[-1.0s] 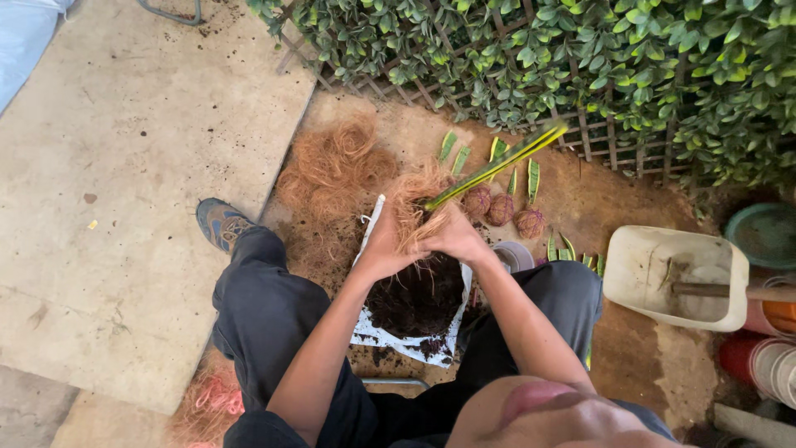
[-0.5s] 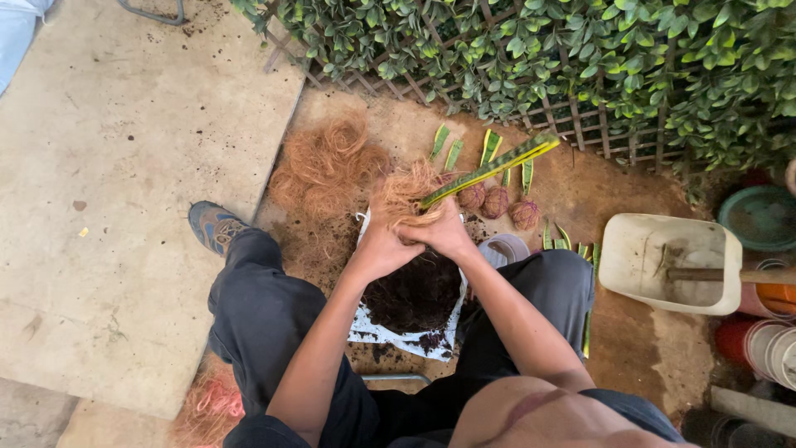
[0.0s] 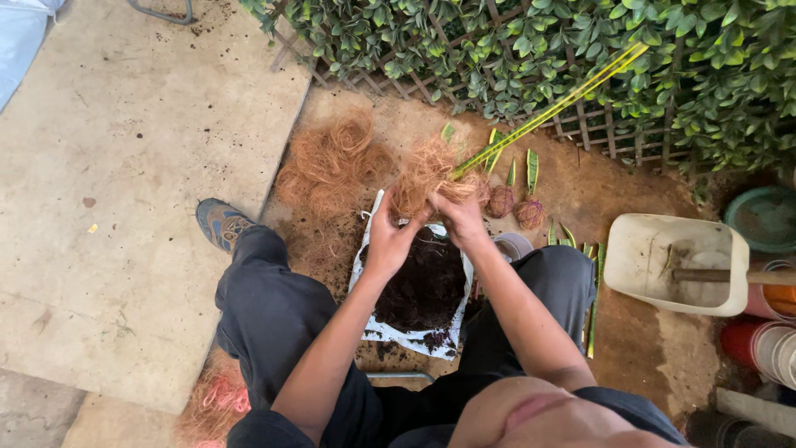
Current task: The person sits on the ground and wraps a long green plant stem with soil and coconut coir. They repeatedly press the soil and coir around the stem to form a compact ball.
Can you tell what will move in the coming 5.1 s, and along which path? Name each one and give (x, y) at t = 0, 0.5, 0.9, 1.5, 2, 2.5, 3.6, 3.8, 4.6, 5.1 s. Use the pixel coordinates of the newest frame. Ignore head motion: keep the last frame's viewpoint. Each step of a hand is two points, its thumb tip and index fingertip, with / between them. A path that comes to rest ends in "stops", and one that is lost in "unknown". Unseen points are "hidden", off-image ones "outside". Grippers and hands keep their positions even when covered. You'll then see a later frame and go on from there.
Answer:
snake plant cutting with coir-wrapped ball: (433, 180) (436, 192) (432, 189) (435, 195) (449, 203) (445, 207) (442, 211) (442, 210) (435, 216) (439, 199)
left hand: (428, 212)/(406, 184) (411, 199)/(416, 197) (421, 209)/(401, 189) (413, 212)/(409, 197) (465, 252)/(437, 191) (452, 249)/(437, 196) (422, 212)/(429, 212) (413, 207)/(409, 195) (415, 208)/(421, 190) (414, 193)/(411, 191)
right hand: (435, 197)/(435, 175) (426, 200)/(434, 155) (437, 195)/(440, 153) (431, 204)/(452, 134) (441, 197)/(468, 130) (441, 206)/(435, 156) (439, 224)/(428, 172) (436, 196)/(444, 175) (430, 211)/(425, 177) (433, 182)/(429, 160)

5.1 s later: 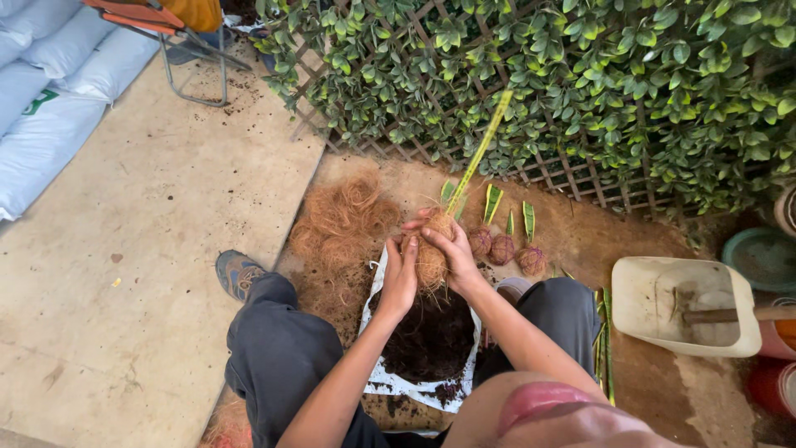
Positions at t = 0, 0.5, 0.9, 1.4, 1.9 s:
snake plant cutting with coir-wrapped ball: (433, 248) (424, 248) (431, 259) (431, 274) (441, 275)
left hand: (410, 243)/(408, 243) (398, 244)/(406, 231) (400, 254)/(414, 239) (399, 269)/(398, 250) (411, 264)/(413, 252)
right hand: (426, 232)/(422, 215) (412, 259)/(412, 211) (414, 264)/(425, 227) (418, 285)/(427, 250) (425, 275)/(435, 248)

